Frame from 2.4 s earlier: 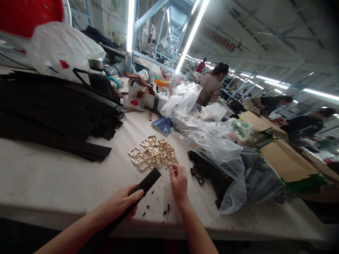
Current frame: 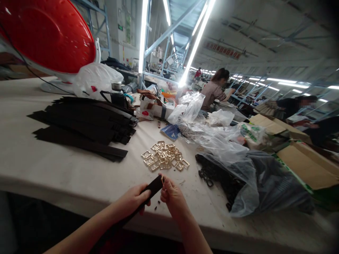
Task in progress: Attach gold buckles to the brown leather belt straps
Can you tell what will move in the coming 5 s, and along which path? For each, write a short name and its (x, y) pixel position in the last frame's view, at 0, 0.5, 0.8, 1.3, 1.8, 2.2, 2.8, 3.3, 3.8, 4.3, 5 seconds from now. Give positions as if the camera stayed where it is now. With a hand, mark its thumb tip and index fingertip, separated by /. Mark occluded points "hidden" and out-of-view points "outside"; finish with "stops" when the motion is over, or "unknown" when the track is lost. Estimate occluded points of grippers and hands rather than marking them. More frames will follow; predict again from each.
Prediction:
dark brown leather belt strap: (124, 220) (121, 230) (123, 233) (126, 240) (127, 240) (126, 238) (154, 210) (153, 207) (141, 223) (140, 224) (131, 230)
gold buckle: (163, 181) (154, 192) (151, 200) (152, 208) (150, 208) (150, 207) (162, 195) (164, 197) (164, 198) (161, 203) (167, 201)
dark leather keeper loop: hidden hidden hidden hidden hidden hidden hidden (204, 179) (171, 197) (165, 198) (160, 206)
left hand: (155, 192)/(154, 197) (156, 205)/(158, 203) (158, 202)/(156, 206) (159, 207)/(155, 217) (158, 212)/(153, 218) (155, 207)/(153, 214) (166, 202)/(164, 197) (170, 198)/(166, 201) (168, 204)/(168, 209) (160, 201)/(163, 188) (157, 217)/(159, 214)
right hand: (166, 179)/(159, 176) (155, 195)/(153, 188) (159, 197)/(154, 198) (158, 205)/(157, 201) (156, 203)/(153, 203) (156, 205)/(154, 203) (174, 199)/(166, 200) (203, 183)/(204, 184) (171, 192)/(172, 194) (164, 195)/(158, 199) (162, 201)/(164, 208)

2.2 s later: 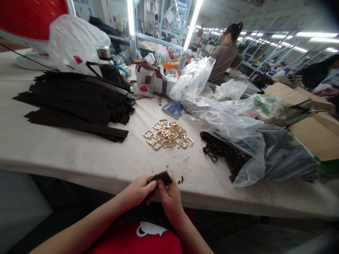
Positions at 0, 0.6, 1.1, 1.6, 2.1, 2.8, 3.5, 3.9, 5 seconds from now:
dark brown leather belt strap: (132, 210) (155, 186) (154, 184) (144, 197) (144, 198) (136, 204) (133, 208) (133, 208) (128, 215)
gold buckle: (154, 183) (163, 173) (164, 175) (166, 175) (164, 179) (171, 178) (168, 180) (170, 183) (171, 189)
dark leather keeper loop: hidden hidden (207, 156) (173, 173) (168, 175) (163, 183) (163, 184) (162, 184) (161, 188)
left hand: (159, 183)/(157, 188) (169, 177)/(168, 173) (173, 174)/(170, 177) (172, 180)/(172, 184) (163, 178)/(166, 166) (161, 192)/(163, 189) (162, 184)/(157, 184) (161, 182)/(157, 184) (159, 196)/(159, 204)
right hand: (160, 181)/(158, 179) (177, 175)/(169, 176) (207, 159)/(208, 160) (175, 170)/(175, 171) (168, 172)/(161, 175) (165, 178)/(168, 184) (175, 174)/(163, 167) (164, 184)/(157, 178) (164, 186)/(159, 183)

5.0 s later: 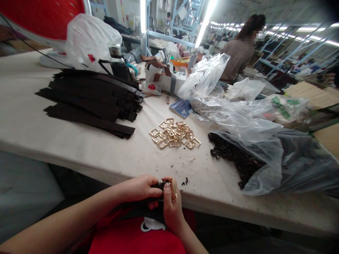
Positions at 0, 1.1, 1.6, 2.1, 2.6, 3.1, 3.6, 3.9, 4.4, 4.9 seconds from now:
dark brown leather belt strap: (130, 210) hidden (143, 160) stops
dark brown leather belt strap: (88, 121) (73, 117) (140, 194) (170, 187) (168, 194) (147, 199) (141, 198) (140, 198) (136, 197) (141, 177)
gold buckle: (173, 189) hidden (193, 172) stops
dark leather keeper loop: (163, 186) hidden (188, 170) stops
dark leather keeper loop: hidden hidden hidden (214, 151) (210, 164) (180, 167) (174, 167) (175, 170) (169, 169) hidden
left hand: (161, 194)/(161, 203) (113, 129)/(114, 130) (158, 186)/(158, 180) (171, 180)/(168, 183) (176, 180)/(175, 182) (170, 174)/(169, 177) (165, 174)/(166, 176) (165, 176)/(164, 181) (168, 178)/(166, 182) (163, 164)/(158, 172)

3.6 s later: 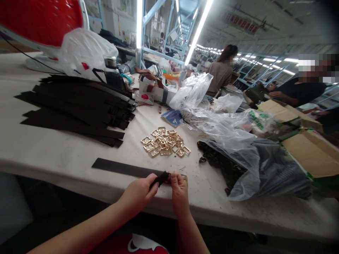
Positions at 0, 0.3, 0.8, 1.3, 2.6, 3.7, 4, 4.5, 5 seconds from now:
dark brown leather belt strap: (132, 208) (132, 208) (128, 208) (135, 185) (125, 201) (130, 204) (124, 211) (127, 220) (147, 214)
gold buckle: hidden (186, 150) (186, 150) (187, 148) (157, 169) (155, 178) (150, 184) (150, 191) (155, 187)
left hand: (157, 184)/(158, 185) (157, 186)/(156, 191) (160, 188)/(158, 192) (155, 173)/(150, 181) (157, 174)/(153, 175) (154, 185)/(153, 187) (154, 187)/(150, 191) (154, 193)/(152, 197) (159, 193)/(153, 199)
right hand: (173, 174)/(168, 181) (173, 174)/(169, 180) (169, 173)/(170, 169) (184, 156)/(183, 154) (162, 172)/(161, 174) (157, 176)/(156, 174) (157, 181)/(154, 179) (156, 187)/(157, 188) (159, 188)/(160, 190)

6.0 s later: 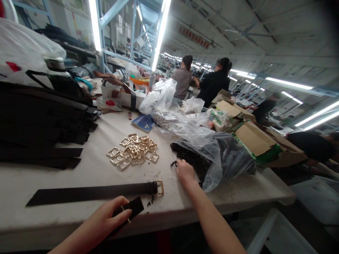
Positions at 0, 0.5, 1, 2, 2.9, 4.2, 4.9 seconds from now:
dark brown leather belt strap: (109, 233) (90, 235) (84, 246) (78, 243) outside (90, 200) (85, 197)
gold buckle: (126, 214) (127, 199) (124, 202) (119, 199) (134, 211) hidden hidden
dark leather keeper loop: (174, 164) (142, 188) (131, 196) (128, 194) (126, 211) (149, 191) (152, 188)
left hand: (133, 209)/(128, 214) (130, 198)/(128, 201) (127, 200)/(129, 200) (124, 202)/(124, 191) (117, 225)/(121, 227) (92, 181)/(92, 179) (36, 161)/(44, 160)
right hand: (180, 167)/(178, 164) (148, 191)/(141, 187) (138, 185)/(133, 181) (128, 192)/(127, 194) (119, 213)/(123, 210) unknown

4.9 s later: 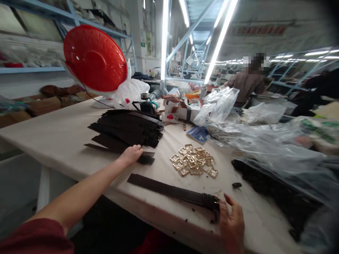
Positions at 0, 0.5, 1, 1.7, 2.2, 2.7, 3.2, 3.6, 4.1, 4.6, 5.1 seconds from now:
dark brown leather belt strap: (121, 149) (160, 208) (178, 214) (170, 222) (167, 211) (171, 212) (174, 224) (174, 233) (173, 229) (169, 231) (169, 232)
gold buckle: hidden hidden (216, 170) (216, 170) (210, 166) (212, 169) (206, 191) (205, 203) (192, 202) (191, 206) (189, 206)
dark leather keeper loop: (237, 185) (236, 182) (204, 191) (198, 195) hidden hidden hidden hidden hidden hidden hidden
left hand: (137, 153)/(140, 153) (182, 207)/(176, 211) (199, 197)/(197, 203) (195, 207)/(195, 196) (186, 191)/(182, 199) (190, 196)/(186, 202) (197, 202)/(192, 207) (197, 216)/(194, 217) (195, 209)/(192, 217) (194, 209)/(190, 217) (192, 209)/(189, 216)
right hand: (222, 203)/(223, 196) (238, 184)/(236, 179) (210, 188)/(200, 186) (206, 193)/(201, 194) (210, 174)/(208, 174) (214, 172)/(214, 168) (209, 189)/(203, 178) (209, 201)/(200, 188) (196, 205)/(194, 203) (199, 201)/(194, 201) (200, 204)/(195, 201)

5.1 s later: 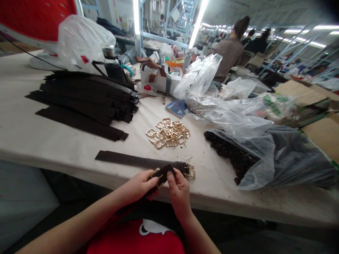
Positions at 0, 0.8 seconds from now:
dark brown leather belt strap: (130, 205) (147, 188)
gold buckle: (156, 177) (165, 171)
left hand: (160, 179)/(158, 184) (169, 176)/(161, 179)

